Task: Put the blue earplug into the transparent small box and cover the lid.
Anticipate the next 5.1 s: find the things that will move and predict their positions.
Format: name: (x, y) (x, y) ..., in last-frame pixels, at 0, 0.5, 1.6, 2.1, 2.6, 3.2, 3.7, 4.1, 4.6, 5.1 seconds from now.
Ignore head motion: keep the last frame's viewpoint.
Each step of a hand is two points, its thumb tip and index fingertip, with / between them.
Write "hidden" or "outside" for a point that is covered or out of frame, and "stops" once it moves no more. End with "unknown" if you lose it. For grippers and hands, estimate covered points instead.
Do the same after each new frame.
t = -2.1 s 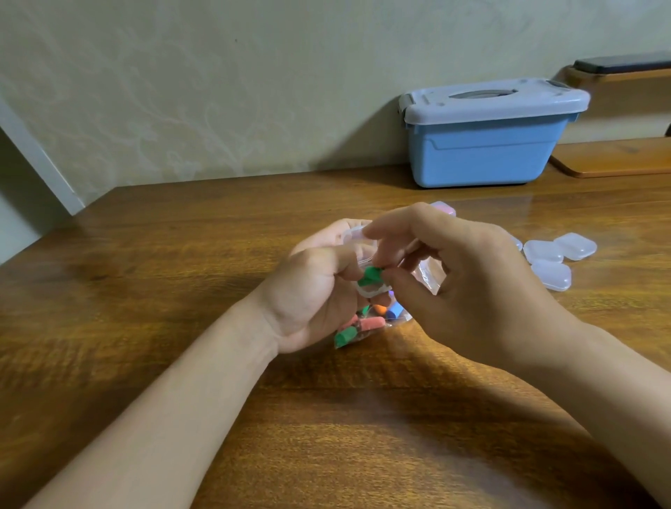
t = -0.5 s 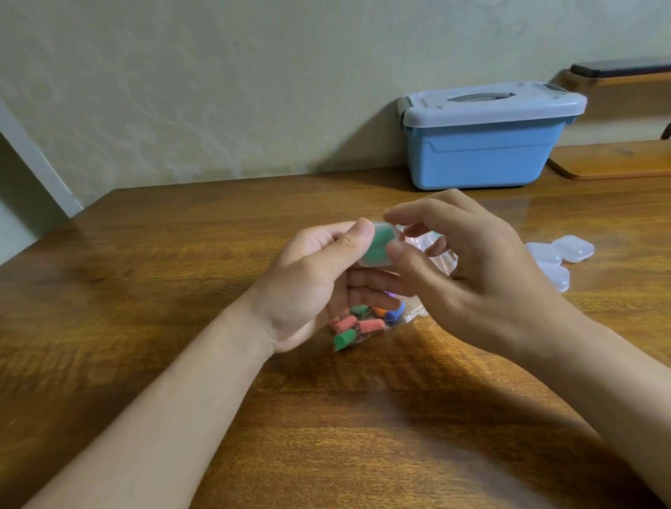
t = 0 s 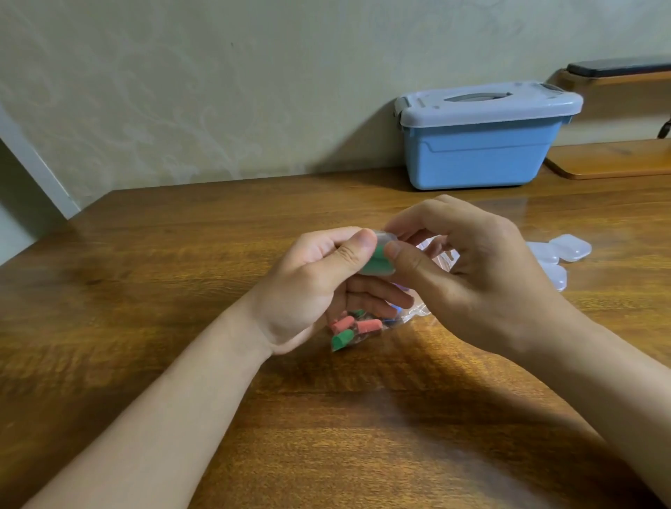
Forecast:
small clear box with green earplugs: (379, 254) (344, 229) (385, 248) hidden hidden hidden hidden (383, 251) stops
small clear hinged box: hidden hidden (472, 248) (478, 252) (448, 233) (428, 233) (431, 235) (402, 219) (355, 246) (359, 262)
clear zip bag of colorful earplugs: (377, 317) (377, 317) (377, 317) (377, 317) (403, 319) (391, 314) stops
left hand: (371, 236)/(406, 255) (354, 244)/(358, 200) (378, 236)/(392, 236) (431, 323)/(428, 241) (443, 287)/(417, 254) (415, 228)/(416, 219) (425, 233)/(421, 229) (385, 200)/(402, 197) (351, 222)/(366, 218) (359, 245)/(370, 237)
right hand: (391, 243)/(382, 238) (478, 194)/(461, 172) (524, 218)/(496, 212) (466, 269)/(462, 252) (455, 224)/(444, 216) (442, 220)/(430, 215) (435, 235)/(423, 211) (432, 264)/(404, 202) (444, 240)/(446, 227) (428, 297)/(430, 284)

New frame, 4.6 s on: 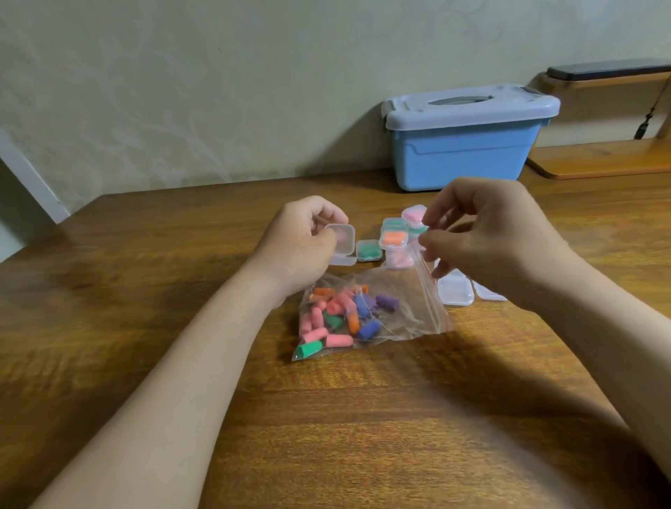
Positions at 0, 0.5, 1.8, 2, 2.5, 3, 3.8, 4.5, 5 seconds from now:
small clear hinged box: (340, 247) (345, 262) (353, 268) (354, 269) (352, 270) (354, 271) (355, 272) (354, 272) (354, 278)
clear zip bag of colorful earplugs: (371, 310) (369, 311) (349, 332) (350, 333) (350, 333) (349, 335) (349, 337) (349, 338) (352, 343)
left hand: (335, 223)/(350, 219) (344, 245)/(355, 238) (347, 254)/(358, 247) (349, 255)/(359, 248) (341, 256)/(354, 251) (341, 257)/(356, 251) (343, 259)/(358, 252) (344, 261)/(356, 255) (339, 262)/(354, 256)
right hand: (424, 240)/(425, 227) (410, 295)/(411, 283) (352, 308)/(339, 296) (356, 314)/(335, 293) (354, 328)/(347, 311) (350, 333)/(349, 318) (354, 336)/(344, 324) (360, 321)/(353, 318) (366, 369)/(339, 339)

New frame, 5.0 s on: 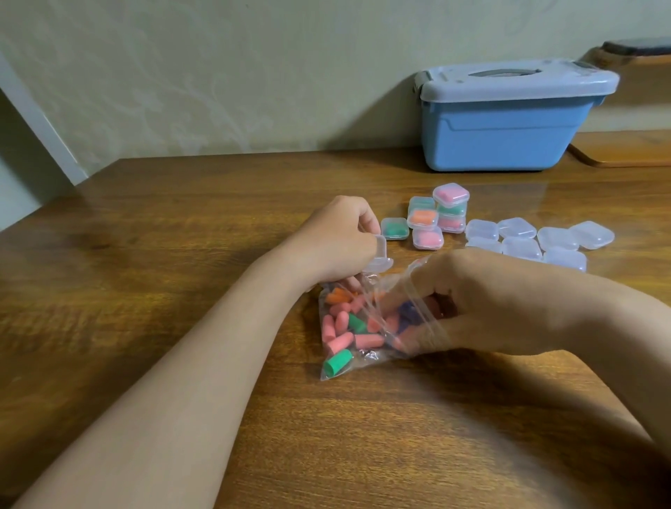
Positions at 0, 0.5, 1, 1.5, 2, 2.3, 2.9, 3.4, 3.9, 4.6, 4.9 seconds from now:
small clear hinged box: (379, 256) (376, 255) (371, 253) (364, 218) (420, 216) (426, 218) (421, 217) (415, 210) (412, 202) (414, 197) (424, 193)
pink foam earplug: (394, 338) (411, 341) (423, 329) (451, 238) (430, 217) (435, 221) (424, 228) (418, 219) (417, 220) (424, 214) (428, 206)
pink foam earplug: (391, 322) (417, 331) (426, 317) (470, 229) (449, 211) (451, 216) (444, 196) (448, 191) (424, 213) (420, 205) (426, 201)
left hand: (365, 238)/(382, 233) (360, 236)/(377, 233) (355, 233)/(373, 230) (360, 199)/(372, 195) (405, 188)/(424, 165) (405, 211)/(417, 166) (425, 227)/(420, 178) (433, 221)/(413, 170) (421, 213)/(411, 160) (418, 211)/(411, 168) (409, 198)/(429, 167)
right hand: (394, 348)/(365, 316) (398, 332)/(410, 321) (424, 327)/(434, 321) (449, 238)/(454, 243) (430, 222)/(431, 214) (435, 227)/(429, 213) (439, 205)/(424, 189) (450, 196)/(438, 183) (432, 219)/(414, 196) (435, 213)/(435, 184) (433, 214)/(426, 191)

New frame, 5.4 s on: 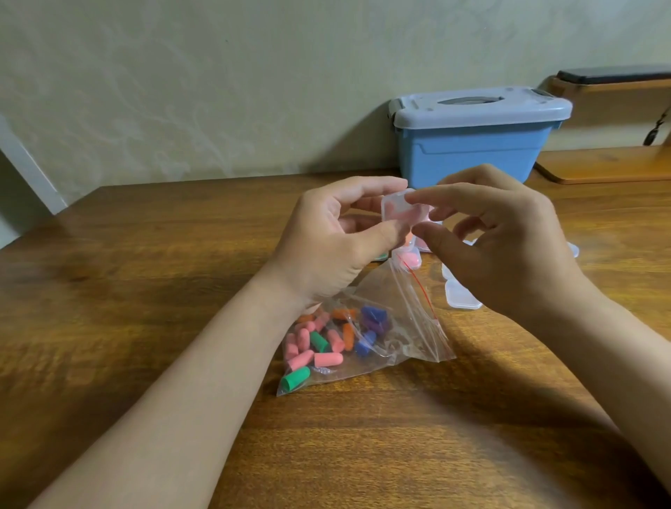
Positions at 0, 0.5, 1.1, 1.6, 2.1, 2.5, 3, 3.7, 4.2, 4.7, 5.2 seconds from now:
small clear hinged box: (404, 210) (399, 221) (380, 215) (369, 241) (375, 244) stops
small clear hinged box: (462, 296) (462, 296) (462, 296) (462, 296) (462, 296) (463, 289) (438, 238) (413, 224) (419, 220) (425, 234) (370, 236)
pink foam earplug: (405, 217) (400, 228) (380, 218) (368, 243) (374, 243) hidden hidden hidden hidden hidden hidden
pink foam earplug: (405, 211) (400, 219) (380, 213) (368, 239) (374, 238) hidden hidden hidden hidden hidden hidden
left hand: (410, 221)/(404, 190) (390, 220)/(396, 196) (392, 210)/(385, 200) (366, 241)/(371, 236) (376, 238)/(387, 229) (399, 252)/(412, 253) (413, 253)/(412, 241) (416, 237)/(407, 219) (404, 217)/(413, 205) (406, 222)/(409, 216) (353, 210)/(378, 196)
right hand: (417, 228)/(409, 190) (428, 219)/(417, 180) (448, 209)/(427, 183) (463, 198)/(443, 173) (460, 234)/(430, 231) (441, 292)/(425, 270) (428, 232)/(417, 221) (422, 221)/(415, 208) (427, 235)/(417, 209) (428, 244)/(406, 211) (429, 227)/(428, 219)

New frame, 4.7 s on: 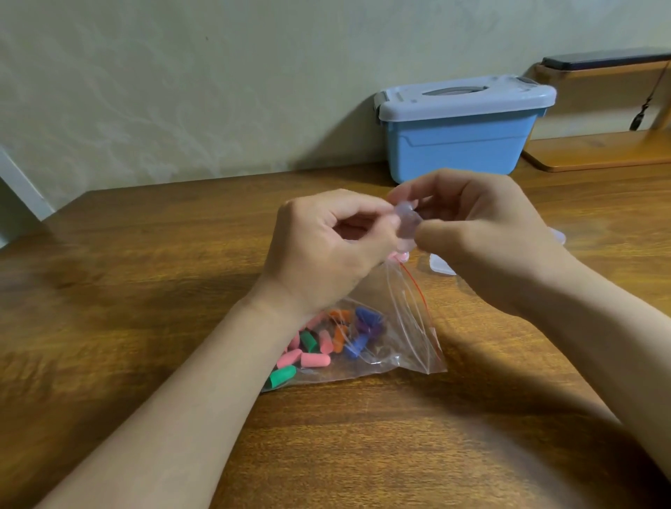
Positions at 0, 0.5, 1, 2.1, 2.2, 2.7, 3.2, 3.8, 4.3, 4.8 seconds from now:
small clear hinged box: (406, 227) (354, 230) (354, 258) (353, 260) stops
clear zip bag of colorful earplugs: (358, 334) (358, 334) (354, 332) (340, 340) (339, 340) (340, 339) (342, 339) (332, 343) (330, 344) (337, 337)
blue foam earplug: (358, 345) (358, 345) (358, 345) (358, 345) (358, 345) (358, 345) (358, 345) (358, 345) (336, 355) (365, 333)
blue foam earplug: (368, 317) (368, 317) (368, 317) (363, 333) (360, 334) (371, 314) (391, 307) (363, 331) (363, 336) (383, 312)
left hand: (388, 215)/(391, 209) (336, 205)/(361, 190) (347, 239)/(364, 226) (345, 238)/(361, 225) (346, 237)/(362, 225) (345, 237)/(362, 228) (345, 238)/(362, 230) (343, 239)/(361, 233) stops
right hand: (411, 237)/(387, 204) (411, 219)/(409, 211) (395, 302)/(377, 311) (361, 346)/(342, 342) (354, 349)/(340, 341) (362, 324)/(374, 342) (383, 322)/(383, 330) (350, 350)/(347, 345) (342, 344)/(361, 351) (364, 329)/(384, 339)

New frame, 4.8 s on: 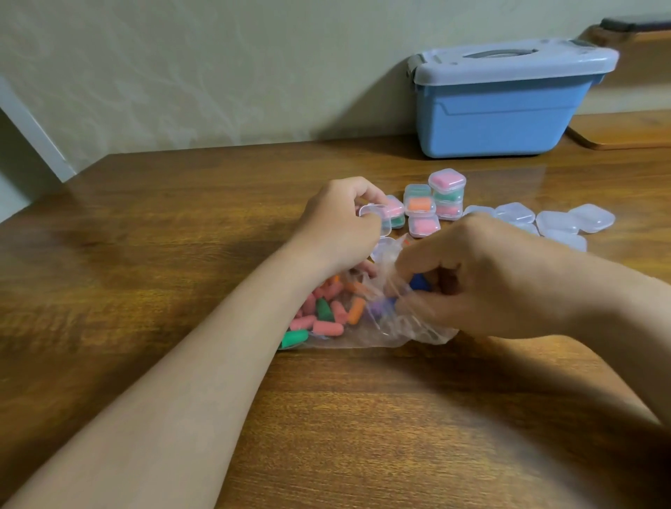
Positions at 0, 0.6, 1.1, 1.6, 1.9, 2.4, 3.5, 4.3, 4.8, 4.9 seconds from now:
small clear hinged box: (381, 234) (411, 206) (420, 208) (420, 209) (416, 208) (414, 206) (413, 201) (390, 188) (379, 190) (376, 191)
clear zip bag of colorful earplugs: (366, 307) (380, 313) stops
blue foam earplug: (393, 305) (444, 188) (424, 220) (425, 224) (419, 220) (413, 221) (419, 212) (392, 189) (381, 190) (378, 190)
blue foam earplug: (419, 282) (481, 180) (458, 208) (455, 208) (450, 197) (421, 219) (416, 209) (390, 185) (379, 187) (376, 188)
left hand: (369, 205)/(391, 202) (393, 193)/(416, 155) (413, 204)/(427, 162) (415, 214)/(433, 167) (410, 211)/(430, 164) (403, 208)/(428, 160) (400, 190)/(422, 158) (396, 185)/(405, 162) (383, 187)/(395, 169) (382, 188)/(393, 171)
right hand: (397, 300)/(421, 309) (448, 194)/(449, 193) (432, 227)/(424, 219) (434, 223)/(418, 217) (439, 213)/(434, 177) (432, 226)/(422, 217) (431, 230)/(422, 202) (451, 192)/(447, 176) stops

